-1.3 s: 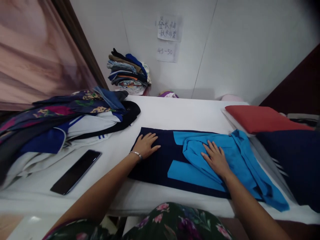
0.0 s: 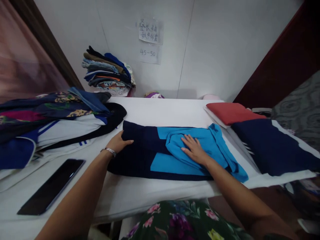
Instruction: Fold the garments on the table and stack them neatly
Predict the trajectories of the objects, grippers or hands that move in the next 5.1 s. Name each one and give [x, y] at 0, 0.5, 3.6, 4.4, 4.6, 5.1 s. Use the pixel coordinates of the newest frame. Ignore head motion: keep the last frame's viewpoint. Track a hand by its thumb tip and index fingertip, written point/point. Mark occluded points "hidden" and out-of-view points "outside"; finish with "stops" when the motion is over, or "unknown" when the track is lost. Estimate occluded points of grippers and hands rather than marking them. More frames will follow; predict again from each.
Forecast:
navy and turquoise jacket: [175, 152] [173, 155] [213, 151] [204, 153] stops
left hand: [134, 141]/[130, 134] [142, 147]/[139, 140] [215, 147]/[212, 135] [200, 119]/[192, 125] [205, 124]/[198, 128] [213, 121]/[202, 126]

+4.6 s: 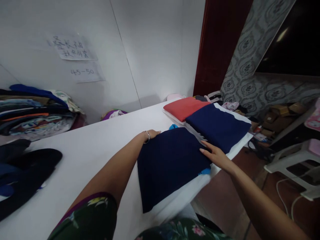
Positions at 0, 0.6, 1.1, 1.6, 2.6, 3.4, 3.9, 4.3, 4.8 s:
navy and turquoise jacket: [171, 163] [170, 162] [170, 159] [170, 159] [170, 162] [170, 162] [172, 162] [155, 163] [142, 171]
left hand: [162, 131]/[158, 138] [167, 126]/[161, 134] [166, 126]/[165, 130] [160, 129]/[156, 134] [165, 148]/[162, 141] [169, 160]/[164, 150] [142, 159]/[136, 156] [131, 159]/[126, 150] [115, 169]/[110, 163]
right hand: [200, 149]/[199, 140] [201, 149]/[200, 140] [202, 150]/[202, 143] [205, 152]/[205, 146] [193, 168]/[190, 155] [170, 139]/[171, 132] [183, 138]/[184, 131] [172, 143]/[174, 136] [157, 133]/[162, 127]

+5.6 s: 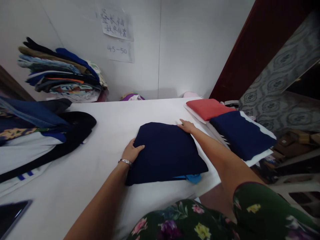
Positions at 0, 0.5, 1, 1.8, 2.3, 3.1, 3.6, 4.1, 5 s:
left hand: [144, 145]/[139, 138] [151, 145]/[143, 134] [187, 165]/[191, 157] [191, 175]/[197, 167] [156, 149]/[152, 140] [160, 131]/[154, 127] [138, 135]/[134, 136] [144, 142]/[146, 145] [151, 150]/[151, 148]
right hand: [177, 125]/[179, 121] [208, 154]/[205, 149] [200, 176]/[202, 159] [191, 157]/[188, 141] [176, 141]/[178, 134] [167, 133]/[170, 127] [191, 143]/[191, 138] [192, 146]/[189, 141] [203, 172]/[196, 174]

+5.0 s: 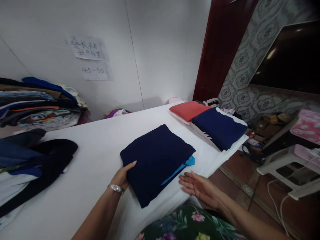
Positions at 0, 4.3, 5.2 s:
navy and turquoise jacket: [156, 161] [192, 104] [172, 114]
right hand: [190, 170]/[185, 174] [184, 120]/[184, 115] [156, 176]/[148, 170]

